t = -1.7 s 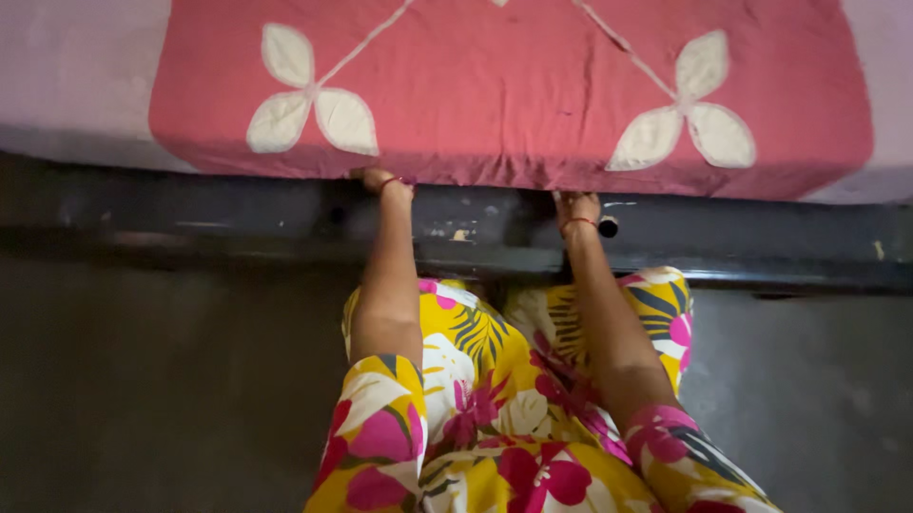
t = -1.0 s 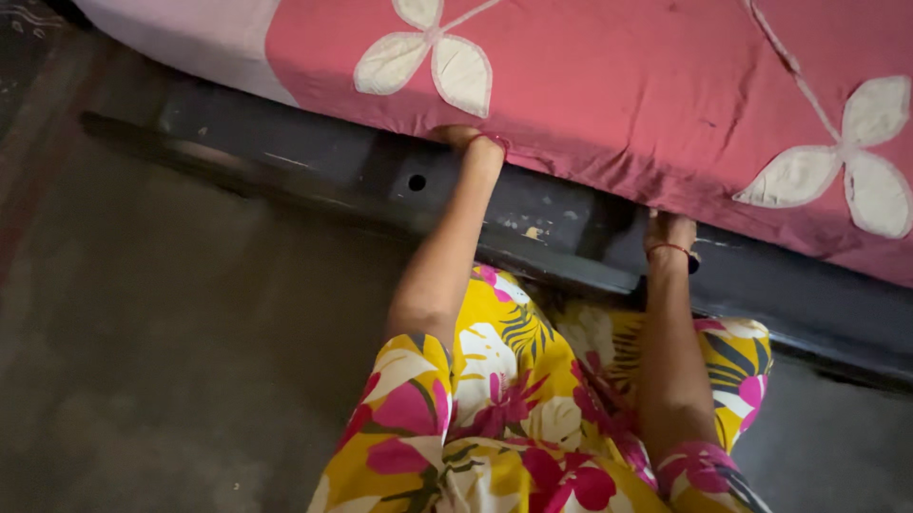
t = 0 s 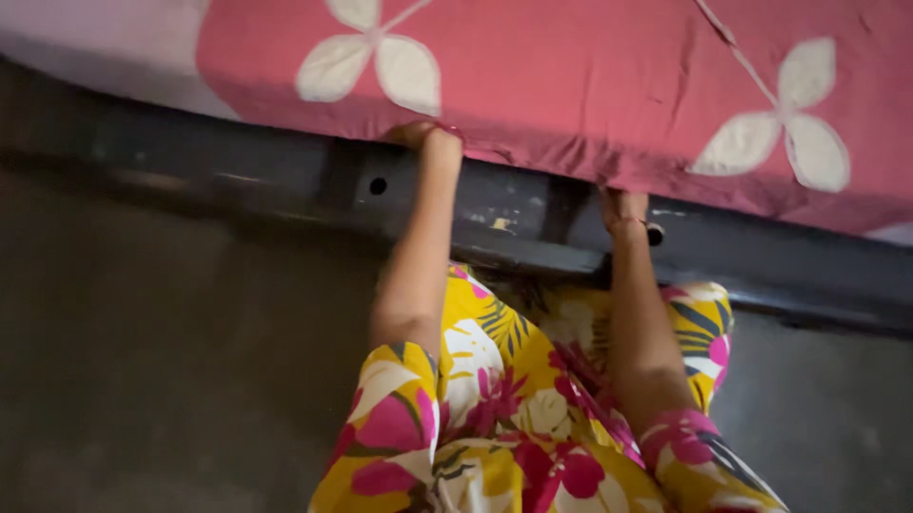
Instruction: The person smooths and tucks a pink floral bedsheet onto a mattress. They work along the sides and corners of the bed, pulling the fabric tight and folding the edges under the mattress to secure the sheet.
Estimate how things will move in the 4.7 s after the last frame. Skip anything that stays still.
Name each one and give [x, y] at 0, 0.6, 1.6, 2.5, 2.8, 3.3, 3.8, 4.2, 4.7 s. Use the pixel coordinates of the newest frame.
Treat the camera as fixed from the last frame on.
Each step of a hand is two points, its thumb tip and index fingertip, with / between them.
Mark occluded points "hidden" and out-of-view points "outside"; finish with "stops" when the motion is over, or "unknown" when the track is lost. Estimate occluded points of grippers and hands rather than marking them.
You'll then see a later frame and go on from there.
pink floral bedsheet: [571, 71] [576, 82] [573, 69] [602, 56] [592, 41] [538, 39] [522, 25] [532, 20] [514, 22]
left hand: [380, 136]/[389, 133] [377, 128]/[390, 126] [440, 140]/[466, 140] [417, 142]/[434, 126] [369, 150]/[383, 128] [298, 128]/[296, 116] [294, 116]/[298, 124] [237, 96]/[249, 93] [287, 114]/[286, 110]
right hand: [628, 157]/[626, 146] [645, 170]/[637, 172] [598, 174]/[590, 174] [621, 172]/[612, 181] [694, 144]/[677, 125] [745, 172]/[725, 141] [837, 243]/[824, 205] outside [565, 198]/[556, 183]

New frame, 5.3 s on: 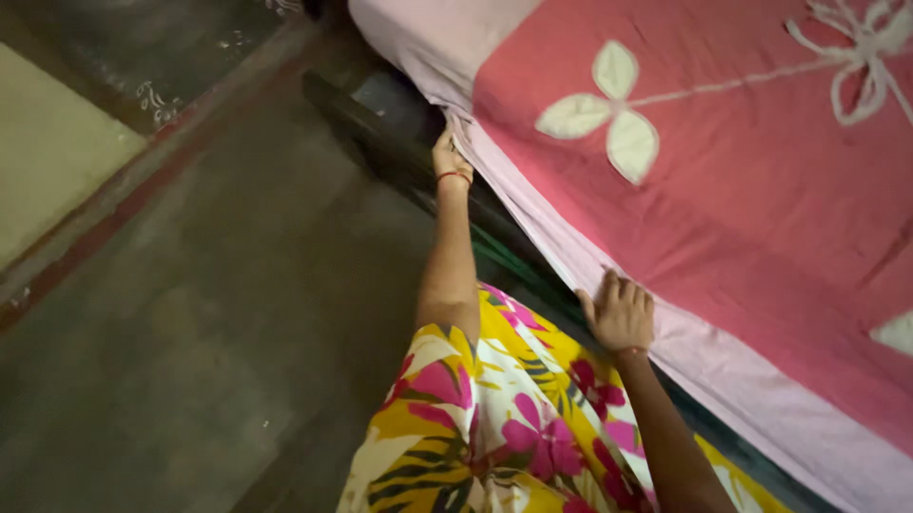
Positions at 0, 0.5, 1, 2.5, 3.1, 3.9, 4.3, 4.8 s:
pink floral bedsheet: [778, 185] [780, 181] [799, 188] [809, 169] [819, 177] [824, 180] [848, 181] [841, 183]
left hand: [450, 116]/[463, 109] [410, 151]/[391, 135] [335, 175]/[323, 165] [719, 182]/[712, 148] [756, 162]/[733, 110] [688, 223]/[696, 165] [715, 180]/[685, 124] [704, 179]/[688, 109]
right hand: [580, 291]/[612, 268] [582, 296]/[615, 271] [596, 306]/[610, 264] [808, 341]/[887, 302] [864, 220]/outside [883, 248]/outside [744, 154]/[778, 135] [872, 210]/outside

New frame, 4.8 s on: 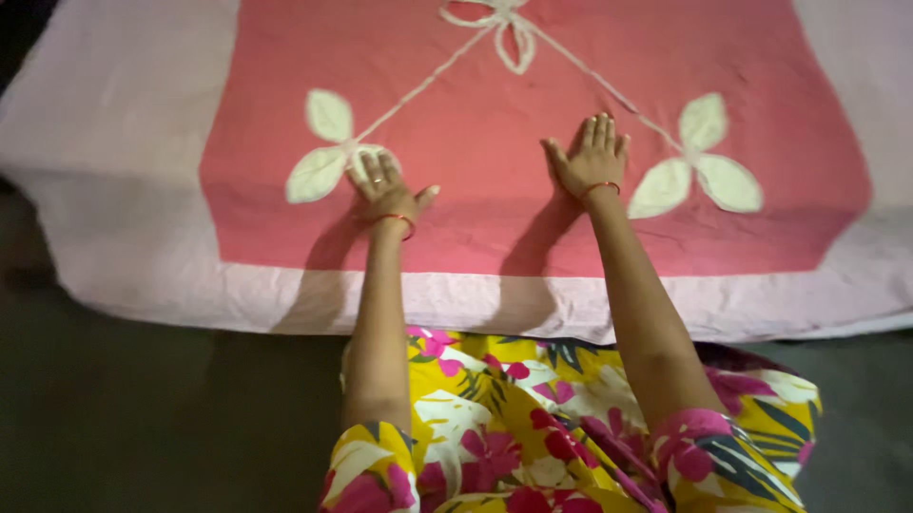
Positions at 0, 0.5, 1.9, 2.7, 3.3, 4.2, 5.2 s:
pink floral bedsheet: [516, 135] [501, 119] [492, 118] [483, 120] [482, 122] [455, 139] [457, 158]
left hand: [437, 190]/[383, 149] [485, 156]/[449, 112] [555, 147]/[528, 108] [554, 153]/[527, 115] [550, 159]/[525, 122] [504, 160]/[476, 130] [329, 170]/[298, 168]
right hand: [545, 142]/[593, 117] [563, 220]/[577, 168] [732, 152]/[771, 145] [708, 170]/[784, 164] [640, 195]/[698, 156] [571, 213]/[553, 168] [492, 229]/[514, 170]

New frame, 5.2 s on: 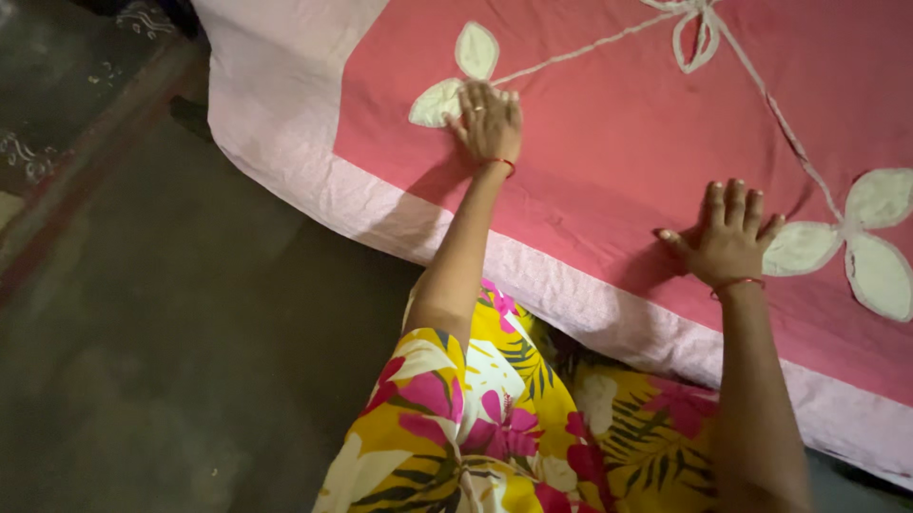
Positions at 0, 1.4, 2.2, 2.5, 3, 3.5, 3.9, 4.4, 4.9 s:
pink floral bedsheet: [663, 140] [653, 127] [650, 144] [654, 142] [654, 133] [663, 129] [655, 128] [649, 125] [634, 113]
left hand: [515, 93]/[483, 77] [571, 207]/[583, 184] [568, 213]/[569, 209] [567, 214]/[570, 213] [563, 216]/[571, 209] [570, 212]/[580, 200] [569, 239]/[573, 210] [577, 249]/[592, 208] [578, 239]/[586, 201]
right hand: [660, 235]/[720, 181] [689, 261]/[706, 239] [695, 271]/[696, 261] [698, 274]/[698, 267] [697, 269]/[696, 259] [701, 267]/[698, 257] [683, 266]/[687, 253] [646, 275]/[679, 247] [637, 269]/[678, 245]

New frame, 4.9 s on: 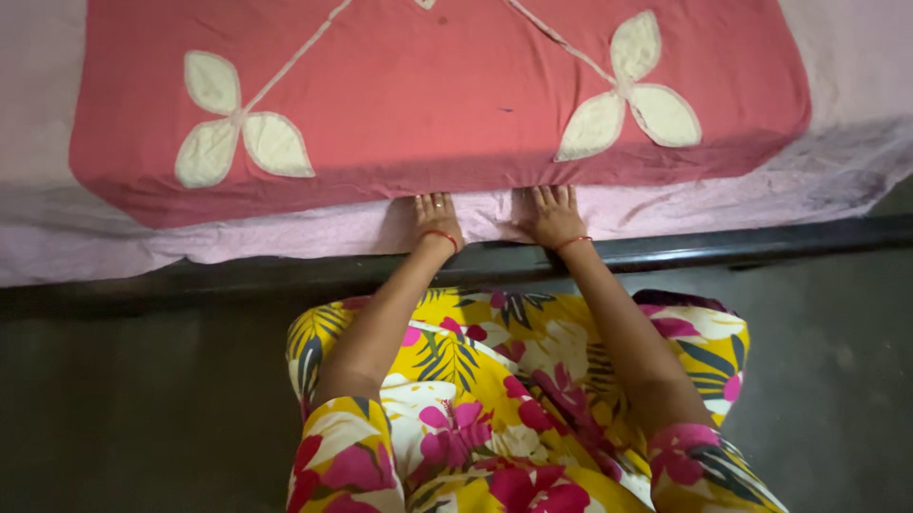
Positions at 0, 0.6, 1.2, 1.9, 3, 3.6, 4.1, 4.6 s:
pink floral bedsheet: [435, 93] [447, 103] [453, 111] [457, 125] [460, 126] [460, 123] [450, 109] [450, 117]
left hand: [455, 224]/[444, 188] [463, 232]/[452, 193] [387, 190]/[419, 194] [416, 205]/[416, 215] [418, 203]/[414, 209] [427, 200]/[415, 202] [414, 209]/[415, 209] [404, 197]/[399, 191]
right hand: [516, 224]/[538, 184] [535, 218]/[535, 191] [552, 193]/[549, 190] [560, 209]/[561, 205] [566, 211]/[560, 197] [558, 198]/[563, 203] [541, 195]/[535, 193] [566, 185]/[551, 169]

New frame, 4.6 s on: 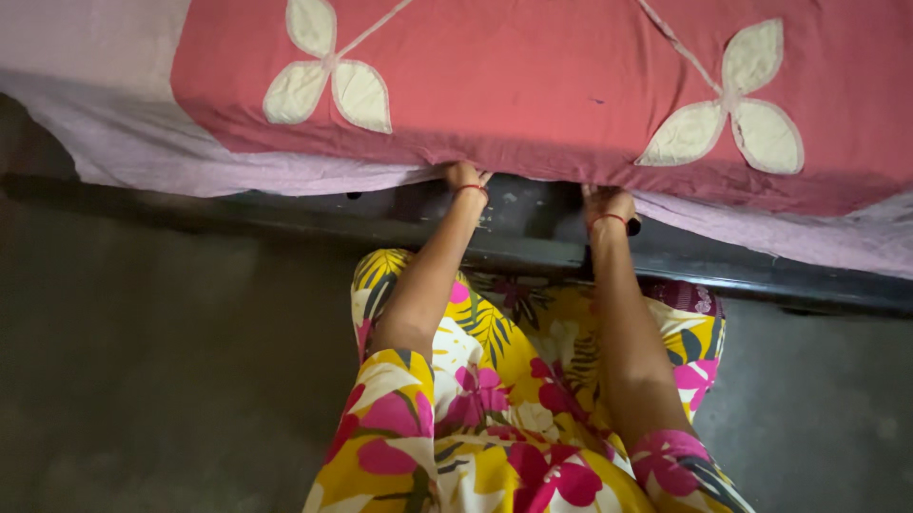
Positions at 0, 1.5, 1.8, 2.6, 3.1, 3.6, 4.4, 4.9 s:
pink floral bedsheet: [525, 74] [531, 76] [519, 73] [520, 70] [518, 72] [506, 73] [519, 86] [527, 82]
left hand: [459, 149]/[456, 143] [475, 154]/[471, 149] [467, 155]/[470, 163] [450, 156]/[447, 147] [418, 141]/[425, 140] [424, 143]/[425, 137] [436, 156]/[430, 143] [424, 151]/[433, 139]
right hand: [629, 169]/[616, 149] [671, 175]/[626, 164] [645, 159]/[611, 161] [634, 174]/[636, 172] [648, 180]/[652, 182] [640, 188]/[644, 191] [638, 185]/[637, 184] [606, 179]/[624, 168]

